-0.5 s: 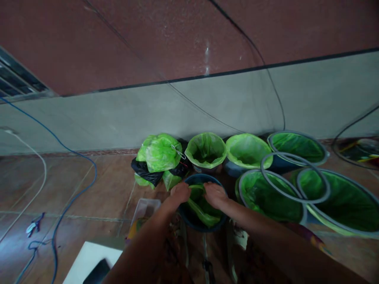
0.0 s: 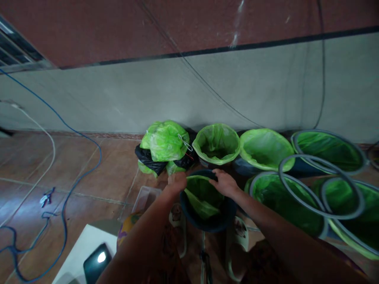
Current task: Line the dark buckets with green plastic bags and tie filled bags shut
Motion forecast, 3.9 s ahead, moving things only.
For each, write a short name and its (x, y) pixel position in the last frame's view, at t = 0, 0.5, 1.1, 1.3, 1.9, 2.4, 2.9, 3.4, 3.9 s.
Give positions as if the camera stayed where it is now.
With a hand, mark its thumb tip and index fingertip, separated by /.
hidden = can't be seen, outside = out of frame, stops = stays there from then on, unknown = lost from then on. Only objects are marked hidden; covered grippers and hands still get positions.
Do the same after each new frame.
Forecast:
right hand: (212, 180)/(214, 174) (216, 189)/(215, 183) (213, 185)/(212, 184) (210, 190)/(209, 182) (210, 178)/(209, 180) (204, 183)/(203, 180) (217, 181)/(217, 183) (210, 180)/(210, 181) (229, 180)/(226, 181)

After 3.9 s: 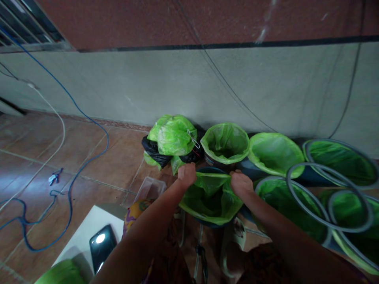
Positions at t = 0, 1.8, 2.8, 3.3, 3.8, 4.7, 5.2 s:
green plastic bag: (211, 198) (216, 205) (215, 198) (212, 197) (208, 194) (208, 198) (209, 201)
right hand: (234, 179)/(230, 180) (233, 180)/(228, 180) (234, 179)/(230, 180) (224, 181)/(221, 183) (224, 180)/(220, 181) (223, 176)/(222, 180) (236, 185)/(234, 189)

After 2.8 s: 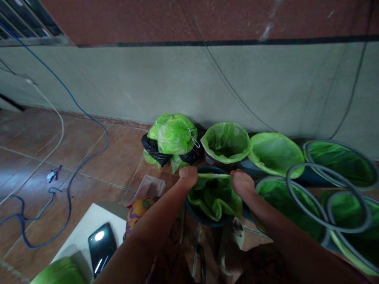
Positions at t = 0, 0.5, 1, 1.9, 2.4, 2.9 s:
green plastic bag: (214, 197) (212, 196) (207, 193) (207, 197) (209, 200) (207, 196)
left hand: (194, 175)/(193, 175) (205, 176)/(205, 176) (212, 185)/(213, 171) (210, 176)/(208, 179) (201, 172)/(200, 178) (198, 167)/(198, 169)
right hand: (234, 179)/(230, 180) (223, 180)/(221, 183) (224, 179)/(220, 180) (223, 175)/(222, 179) (235, 184)/(234, 188) (235, 192)/(242, 186)

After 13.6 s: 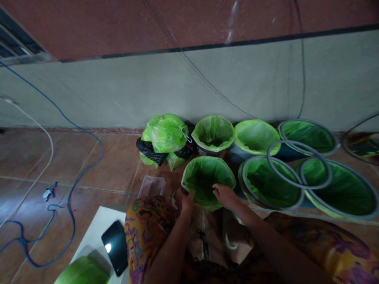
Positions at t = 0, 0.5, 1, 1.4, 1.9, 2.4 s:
gray plastic bucket ring: (300, 164) (300, 164) (300, 164) (300, 164) (302, 163) (295, 143)
right hand: (214, 191)/(212, 188) (212, 206)/(205, 200) (229, 188)/(227, 191) (236, 176)/(233, 175) (276, 167)/(267, 162) (274, 164)/(273, 164)

